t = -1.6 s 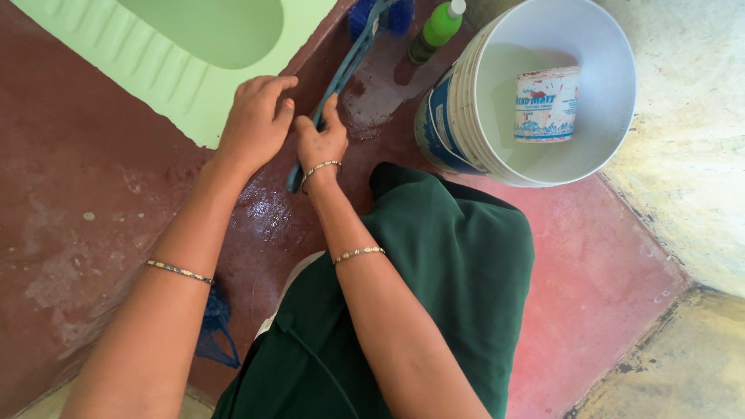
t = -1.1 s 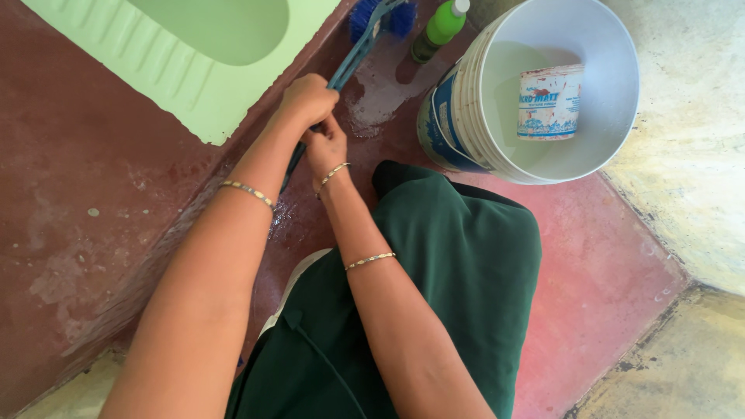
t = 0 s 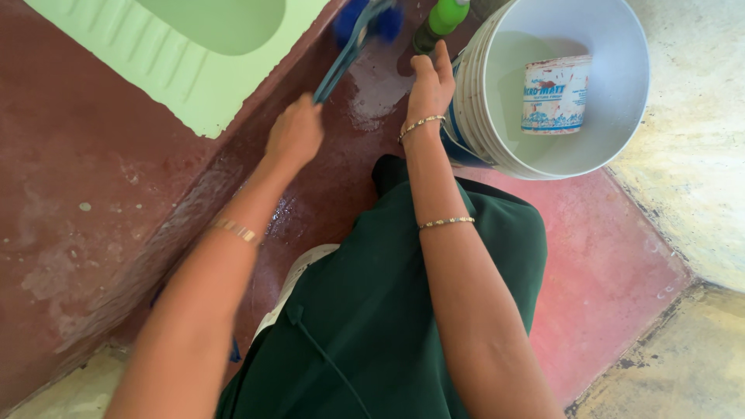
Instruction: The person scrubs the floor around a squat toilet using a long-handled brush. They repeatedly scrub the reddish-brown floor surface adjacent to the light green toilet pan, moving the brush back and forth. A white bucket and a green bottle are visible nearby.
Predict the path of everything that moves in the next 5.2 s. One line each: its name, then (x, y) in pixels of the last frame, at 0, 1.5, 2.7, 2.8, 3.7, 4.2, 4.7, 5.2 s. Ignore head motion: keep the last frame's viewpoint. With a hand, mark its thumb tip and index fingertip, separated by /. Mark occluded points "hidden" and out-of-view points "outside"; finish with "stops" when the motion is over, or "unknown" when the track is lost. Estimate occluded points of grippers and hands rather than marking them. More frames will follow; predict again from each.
long-handled blue toilet brush: (340, 66) (328, 56) (320, 58) (327, 52) (284, 88) (267, 131) (284, 107) (347, 54)
left hand: (317, 106)/(311, 110) (303, 91)/(293, 100) (296, 93)/(287, 99) (306, 81)/(297, 89) (254, 114)/(243, 116) (246, 156)/(234, 162) (260, 128)/(250, 138) (330, 64)/(321, 77)
right hand: (419, 60)/(440, 42) (420, 67)/(432, 54) (409, 71)/(417, 57) (409, 75)/(415, 59) (423, 88)/(427, 75) (424, 83)/(426, 71) (415, 76)/(415, 65) (416, 81)/(411, 72)

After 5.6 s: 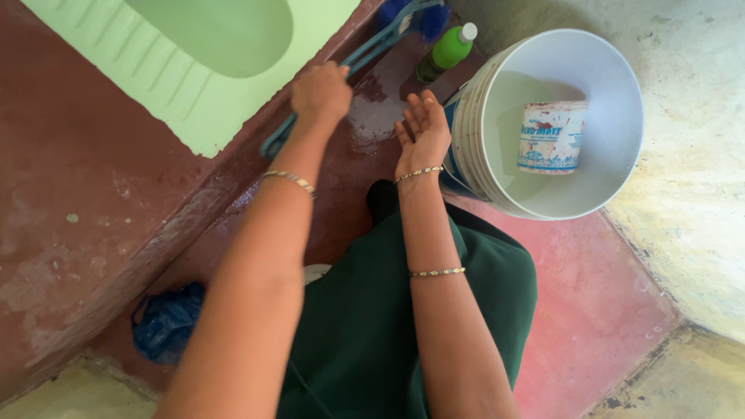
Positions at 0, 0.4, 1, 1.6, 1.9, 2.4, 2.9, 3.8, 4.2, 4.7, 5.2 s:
long-handled blue toilet brush: (356, 61) (303, 95) (226, 182) (194, 231) (238, 203) (309, 175) (310, 169) (302, 155) (298, 162) (286, 182) (303, 166)
left hand: (345, 66)/(336, 80) (279, 109)/(269, 122) (198, 204)/(186, 214) (174, 245)/(165, 249) (230, 213)/(223, 224) (306, 191)/(311, 198) (210, 185)/(224, 163) (197, 178)/(207, 152) (212, 165)/(225, 138) (219, 167)/(230, 140) (232, 155)/(240, 132)
right hand: (433, 101)/(425, 90) (436, 100)/(431, 90) (380, 142)/(390, 119) (317, 235)/(303, 206) (280, 228)/(289, 208) (308, 180)/(294, 184) (287, 198)/(306, 169) (282, 180)/(293, 160) (279, 178)/(289, 165) (270, 194)/(273, 194) (288, 176)/(292, 173)

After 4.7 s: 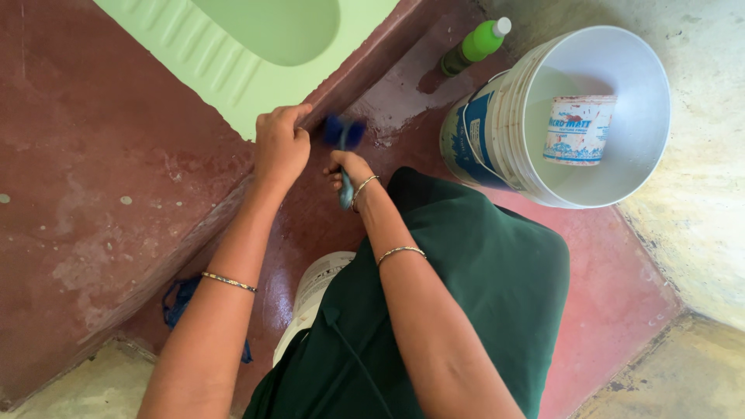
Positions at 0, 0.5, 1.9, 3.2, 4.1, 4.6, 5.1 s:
long-handled blue toilet brush: (345, 151) (360, 137) (385, 96) (321, 163) (424, 82) (381, 94) (332, 149)
left hand: (298, 130)/(308, 106) (310, 120)/(318, 99) (358, 131)/(353, 137) (290, 202)/(283, 203) (409, 100)/(416, 115) (358, 121)/(353, 124) (308, 172)/(307, 175)
right hand: (331, 162)/(333, 163) (346, 145)/(349, 144) (471, 89)/(469, 68) (461, 78)/(456, 57) (439, 89)/(440, 72) (445, 100)/(447, 82) (435, 106)/(427, 99)

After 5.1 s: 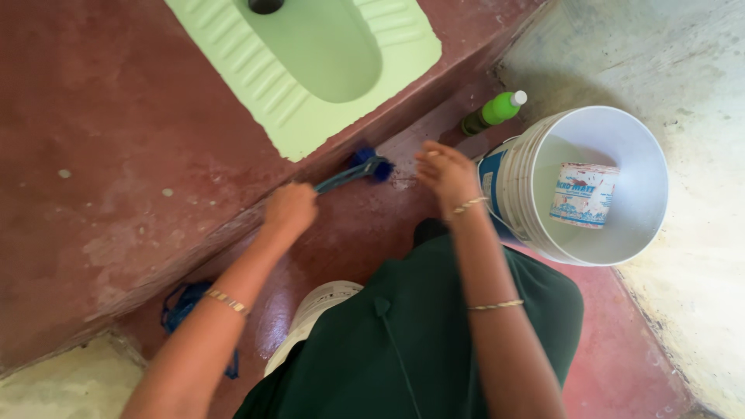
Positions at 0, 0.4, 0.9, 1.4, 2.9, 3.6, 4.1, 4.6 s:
long-handled blue toilet brush: (335, 182) (386, 163) (407, 148) (408, 145) (379, 174) (403, 139) (411, 132) (394, 144)
left hand: (309, 199)/(308, 202) (381, 180)/(376, 186) (356, 158)/(365, 158) (334, 150)/(339, 134) (331, 150)/(336, 127) (343, 145)/(348, 122) (339, 149)/(344, 126) (364, 154)/(360, 161)
right hand: (435, 155)/(428, 148) (382, 164)/(369, 172) (387, 164)/(388, 164) (387, 173)/(392, 171) (371, 189)/(373, 189) (367, 180)/(384, 159) (371, 167)/(400, 149) (350, 190)/(369, 163)

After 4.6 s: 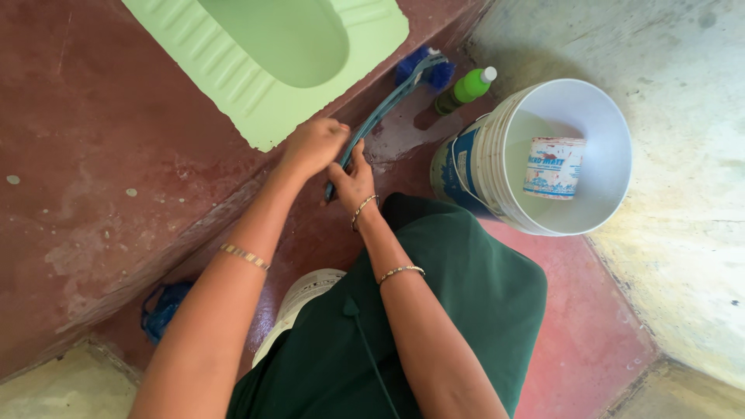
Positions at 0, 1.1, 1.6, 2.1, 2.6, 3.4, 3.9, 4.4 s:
long-handled blue toilet brush: (375, 119) (396, 111) (405, 110) (383, 119) (391, 121) (285, 158) (341, 131) (310, 148)
left hand: (344, 129)/(341, 138) (395, 128)/(382, 142) (399, 127)/(386, 140) (373, 144)/(365, 151) (388, 140)/(379, 151) (266, 165)/(253, 167) (330, 138)/(320, 143) (294, 157)/(279, 164)
right hand: (332, 167)/(351, 139) (363, 157)/(363, 147) (367, 163)/(367, 151) (351, 188)/(348, 175) (358, 173)/(354, 165) (422, 149)/(411, 142) (421, 155)/(411, 146) (419, 156)/(409, 148)

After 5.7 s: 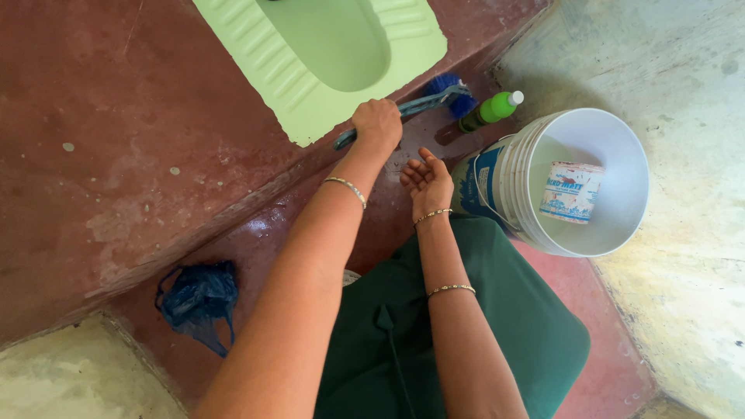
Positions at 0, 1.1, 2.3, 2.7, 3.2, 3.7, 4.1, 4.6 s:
long-handled blue toilet brush: (405, 112) (253, 184) (327, 137) (266, 175) (267, 174) (333, 145) (383, 127) (409, 115)
left hand: (388, 121)/(382, 123) (221, 195)/(210, 193) (309, 143)/(297, 147) (237, 184)/(229, 186) (234, 185)/(227, 190) (306, 156)/(298, 166) (361, 139)/(352, 149) (389, 128)/(379, 138)

